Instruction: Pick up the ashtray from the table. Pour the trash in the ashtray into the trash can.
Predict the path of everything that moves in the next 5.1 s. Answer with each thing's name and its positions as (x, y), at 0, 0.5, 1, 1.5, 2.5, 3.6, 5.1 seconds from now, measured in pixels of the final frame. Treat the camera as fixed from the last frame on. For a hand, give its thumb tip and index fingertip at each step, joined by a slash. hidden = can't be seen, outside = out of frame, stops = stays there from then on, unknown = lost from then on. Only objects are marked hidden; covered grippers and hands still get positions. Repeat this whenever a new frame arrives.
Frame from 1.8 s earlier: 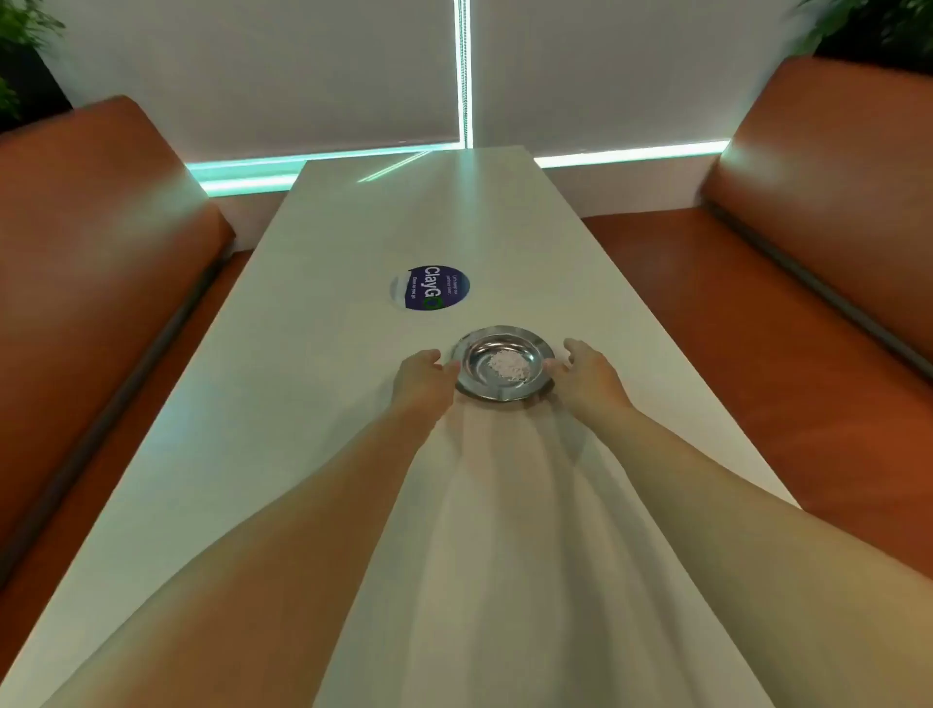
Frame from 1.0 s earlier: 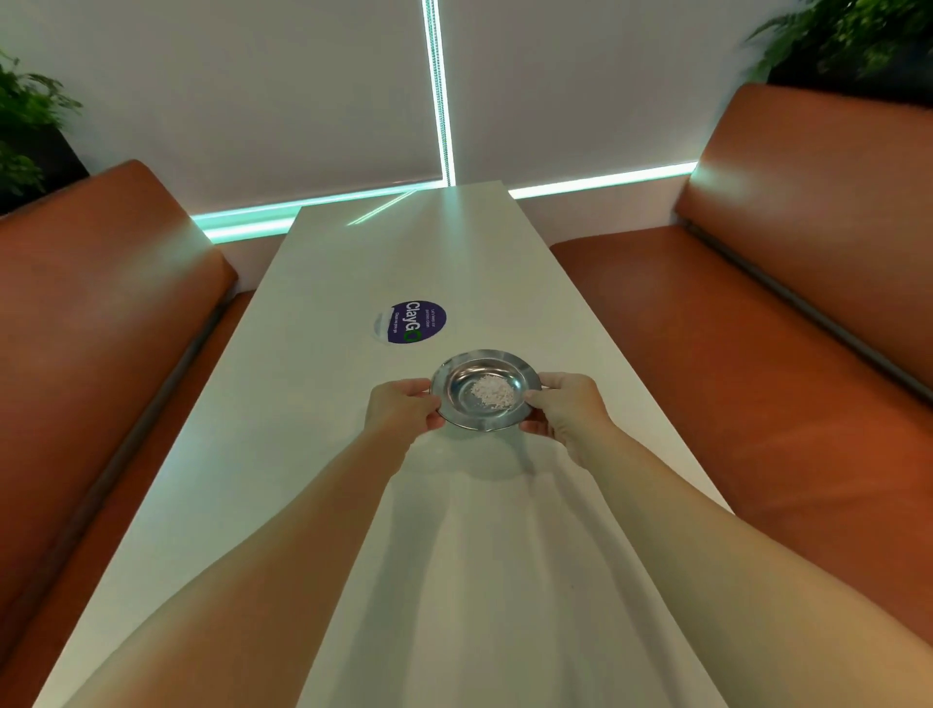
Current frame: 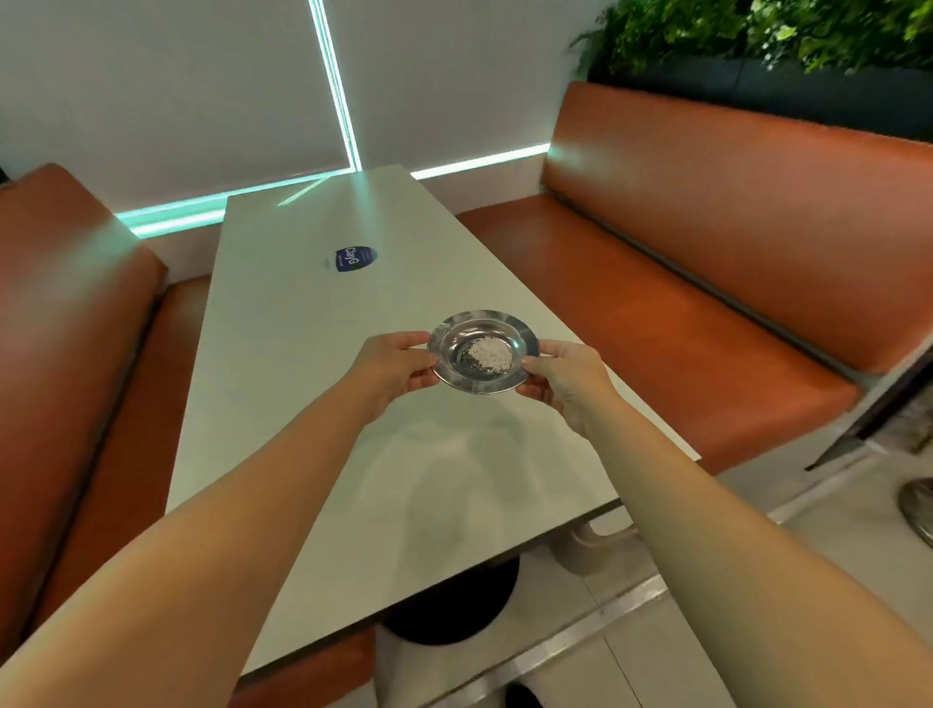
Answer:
round metal ashtray: (483, 352) (670, 435) (901, 520) (840, 502) (659, 485) (612, 510) (619, 506)
white trash can swing lid: (612, 521) (612, 521) (612, 521) (612, 521) (612, 521) (603, 460) (598, 465)
pile of white trash bits: (490, 353) (679, 438) (913, 521) (846, 501) (659, 483) (616, 507) hidden
left hand: (437, 359)/(430, 338) (612, 435)/(597, 395) (839, 527)/(793, 477) (795, 509)/(762, 474) (612, 479)/(602, 466) (593, 484)/(575, 445) (587, 491)/(572, 457)
right hand: (519, 364)/(515, 348) (718, 460)/(720, 449) outside (891, 521)/(897, 514) (683, 486)/(679, 479) (625, 507)/(621, 503) (638, 503)/(633, 500)

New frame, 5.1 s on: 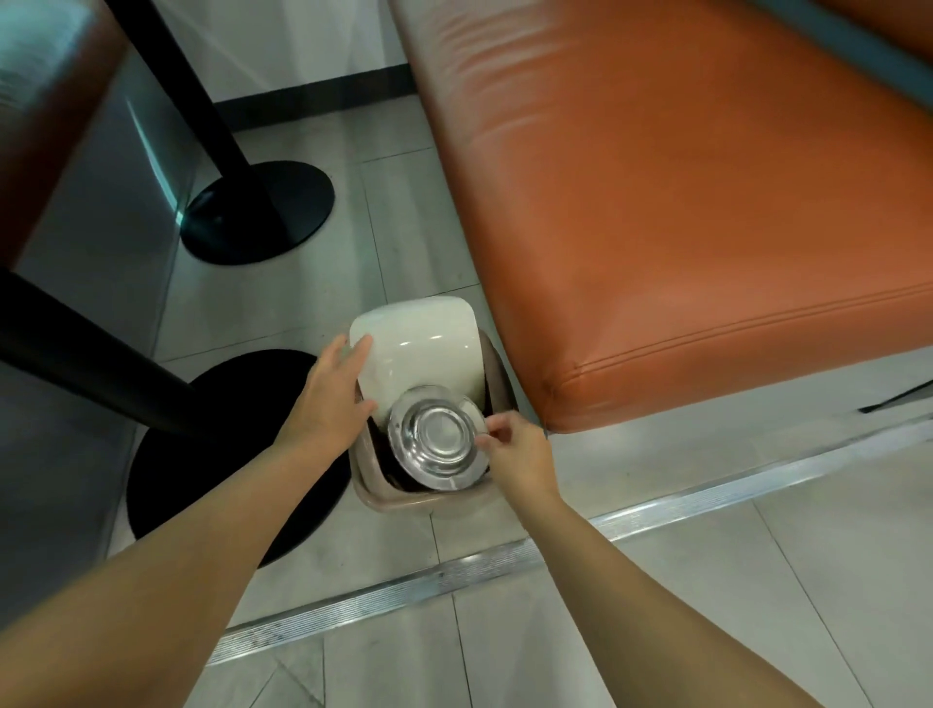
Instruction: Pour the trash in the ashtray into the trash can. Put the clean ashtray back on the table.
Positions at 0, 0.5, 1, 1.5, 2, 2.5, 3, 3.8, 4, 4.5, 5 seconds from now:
round metal ashtray: (439, 436) (445, 438) (447, 395) hidden hidden hidden hidden hidden hidden outside outside
white trash can swing lid: (418, 353) (413, 393) (413, 393) (413, 393) (413, 393) (413, 393) (413, 393) hidden hidden hidden hidden
left hand: (372, 400)/(360, 329) (382, 439)/(381, 423) (360, 429)/(371, 411) unknown
right hand: (478, 438)/(475, 429) (489, 450)/(490, 441) (514, 387)/(513, 375) unknown

